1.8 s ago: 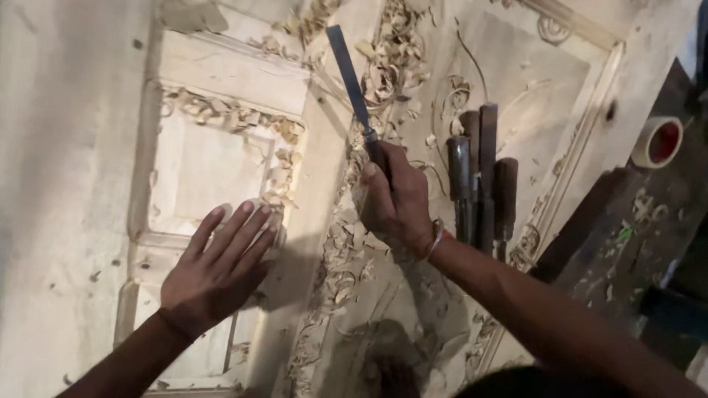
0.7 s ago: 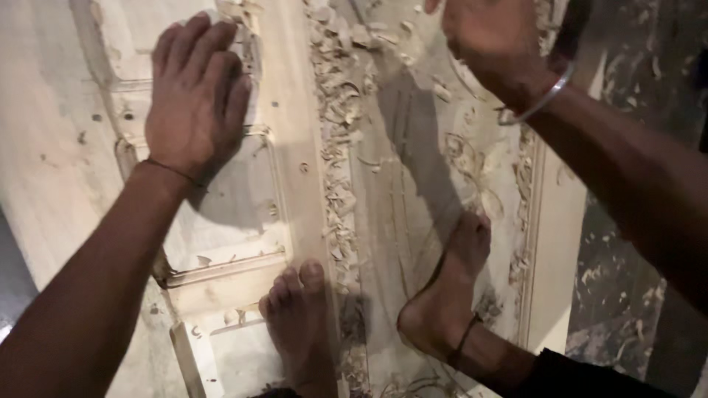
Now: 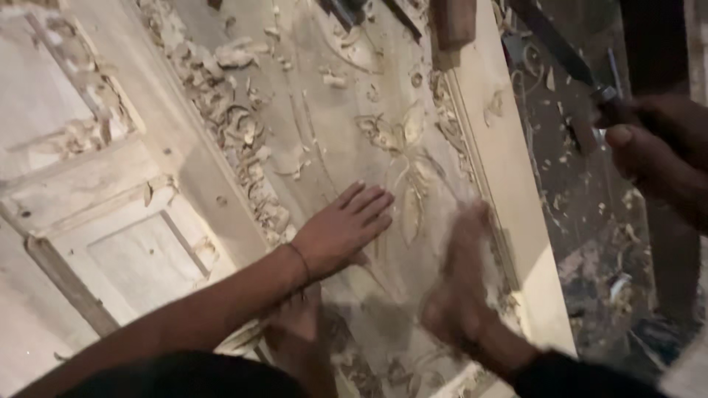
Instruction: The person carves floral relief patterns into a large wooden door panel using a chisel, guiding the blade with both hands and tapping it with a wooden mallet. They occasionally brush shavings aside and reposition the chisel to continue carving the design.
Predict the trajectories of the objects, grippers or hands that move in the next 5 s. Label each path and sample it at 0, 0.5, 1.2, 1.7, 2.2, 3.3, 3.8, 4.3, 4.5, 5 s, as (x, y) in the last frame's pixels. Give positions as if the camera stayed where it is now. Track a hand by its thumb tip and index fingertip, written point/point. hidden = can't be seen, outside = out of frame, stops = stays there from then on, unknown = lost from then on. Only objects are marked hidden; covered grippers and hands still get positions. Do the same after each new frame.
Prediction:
flat steel chisel with dark wooden handle: (597, 91) (471, 195) (384, 187) (414, 222) (408, 261) (378, 304) (379, 310) (382, 308) (382, 306) (385, 315)
left hand: (365, 260)/(389, 214) (354, 263)/(348, 209) (379, 319)/(371, 309) (388, 314)/(381, 287) (384, 307)/(383, 290) (376, 291)/(390, 309) (377, 295)/(388, 309) (375, 293)/(384, 301) (378, 292)/(389, 306) (382, 298)/(392, 312)
right hand: (477, 171)/(481, 163) (496, 218)/(496, 226) (402, 206)/(401, 222) (433, 239)/(430, 250) (432, 286)/(424, 289) (388, 321)/(374, 314) (424, 341)/(383, 324) (456, 323)/(398, 313) (456, 324)/(400, 316) (455, 326)/(398, 322)

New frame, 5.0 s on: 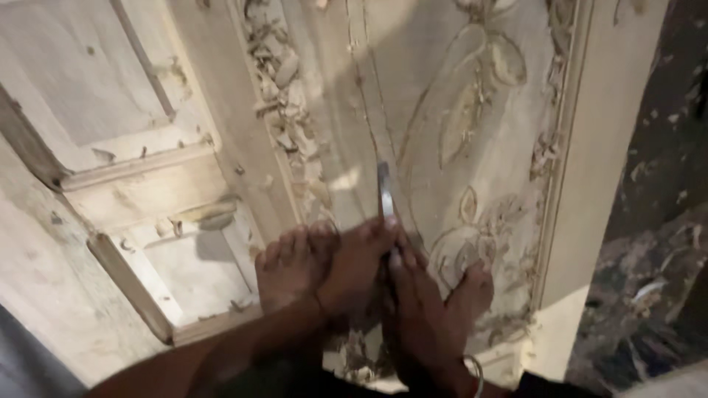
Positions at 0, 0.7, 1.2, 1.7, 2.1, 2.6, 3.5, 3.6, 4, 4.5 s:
flat steel chisel with dark wooden handle: (392, 241) (387, 230) (384, 210) (384, 213) (385, 215) (384, 213) (384, 211) (385, 216) (382, 206) (379, 199)
left hand: (394, 220)/(402, 238) (387, 211)/(398, 236) (386, 196)/(394, 214) (383, 191)/(393, 212) (383, 185)/(395, 206) (379, 187)/(391, 207) (384, 198)/(393, 217) (384, 196)/(392, 215) (379, 188)/(390, 209) (379, 175)/(388, 196)
right hand: (468, 274)/(404, 253) (474, 268)/(403, 245) (413, 259)/(393, 233) (385, 246)/(388, 229) (395, 239)/(402, 212) (378, 250)/(385, 217) (394, 233)/(403, 200) (390, 241)/(399, 207) (379, 242)/(381, 212) (372, 243)/(376, 209)

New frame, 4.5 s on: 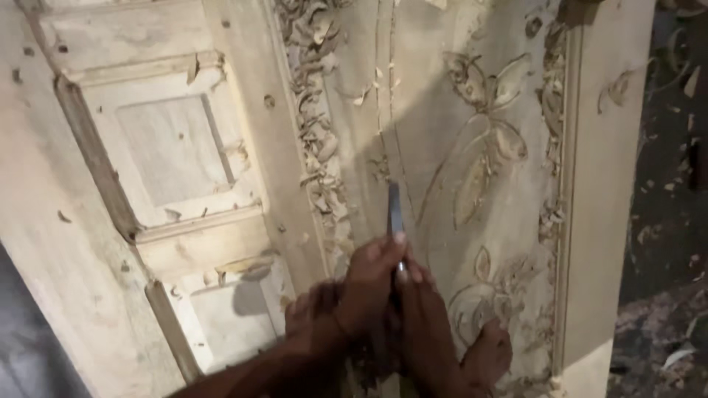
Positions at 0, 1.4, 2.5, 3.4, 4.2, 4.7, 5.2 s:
flat steel chisel with dark wooden handle: (399, 259) (393, 234) (391, 219) (389, 207) (381, 198) (380, 202) (381, 208)
left hand: (399, 237)/(407, 257) (394, 212)/(403, 234) (392, 197)/(401, 225) (391, 186)/(400, 210) (385, 171)/(394, 200) (383, 169)/(393, 197) (384, 175)/(393, 203)
right hand: (392, 300)/(396, 268) (379, 274)/(393, 243) (392, 235)/(380, 254) (389, 223)/(375, 222) (383, 210)/(373, 235) (381, 210)/(367, 204) (381, 223)/(370, 237)

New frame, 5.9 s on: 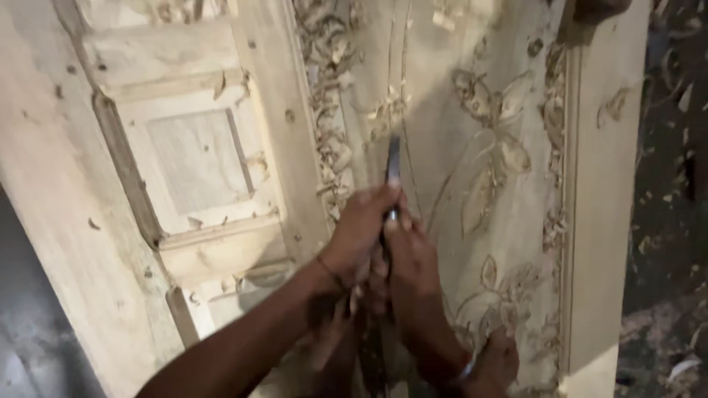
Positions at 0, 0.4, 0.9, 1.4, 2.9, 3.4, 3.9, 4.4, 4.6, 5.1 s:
flat steel chisel with dark wooden handle: (392, 208) (389, 197) (386, 196) (386, 181) (381, 133) (387, 94) (428, 310) (427, 310) (425, 308) (418, 303)
left hand: (391, 179)/(402, 206) (393, 176)/(401, 200) (391, 171)/(398, 200) (389, 161)/(396, 188) (385, 105)/(391, 134) (389, 88)/(393, 111) (431, 284)/(439, 307) (430, 290)/(438, 311) (426, 285)/(435, 307) (417, 274)/(424, 294)
right hand: (394, 218)/(385, 257) (392, 217)/(375, 238) (387, 208)/(375, 245) (390, 199)/(376, 228) (383, 138)/(372, 177) (390, 112)/(376, 149) (425, 350)/(433, 318) (437, 338)/(440, 323) (436, 336)/(441, 320) (421, 328)/(415, 316)

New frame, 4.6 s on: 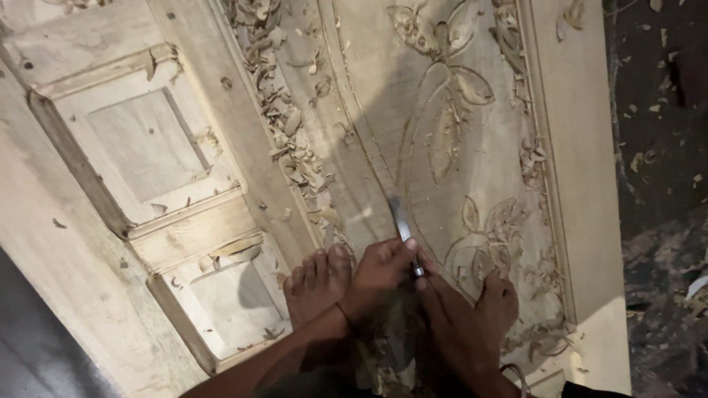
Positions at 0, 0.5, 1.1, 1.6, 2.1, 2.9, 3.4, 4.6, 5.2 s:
flat steel chisel with dark wooden handle: (415, 264) (408, 261) (408, 256) (406, 253) (405, 246) (396, 222) (397, 224) (396, 222) (399, 237)
left hand: (413, 241)/(426, 262) (404, 233)/(415, 252) (405, 230)/(413, 250) (403, 224)/(412, 243) (402, 221)/(411, 240) (397, 204)/(407, 223) (398, 203)/(408, 222) (392, 196)/(403, 218) (393, 208)/(408, 225)
right hand: (428, 288)/(433, 273) (413, 284)/(408, 274) (415, 278)/(406, 258) (412, 267)/(415, 235) (410, 265)/(402, 243) (402, 260)/(401, 229) (403, 256)/(403, 226) (402, 249)/(401, 226) (406, 247)/(392, 247)

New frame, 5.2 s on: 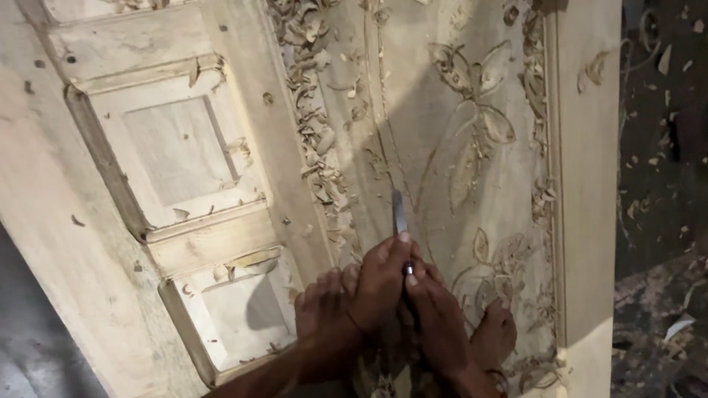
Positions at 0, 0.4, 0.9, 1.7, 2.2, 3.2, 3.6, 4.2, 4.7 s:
flat steel chisel with dark wooden handle: (407, 262) (406, 253) (404, 238) (404, 238) (403, 232) (402, 225) (399, 218) (398, 209) (394, 200)
left hand: (404, 232)/(416, 251) (403, 227)/(415, 248) (398, 218)/(411, 238) (400, 214)/(412, 233) (399, 204)/(412, 223) (395, 196)/(408, 217) (396, 192)/(409, 212) (393, 181)/(407, 203) (389, 170)/(404, 195)
right hand: (414, 274)/(399, 271) (411, 268)/(395, 262) (411, 253)/(397, 253) (410, 253)/(397, 260) (409, 249)/(397, 259) (405, 237)/(392, 240) (406, 234)/(395, 253) (404, 224)/(391, 241) (401, 215)/(394, 241)

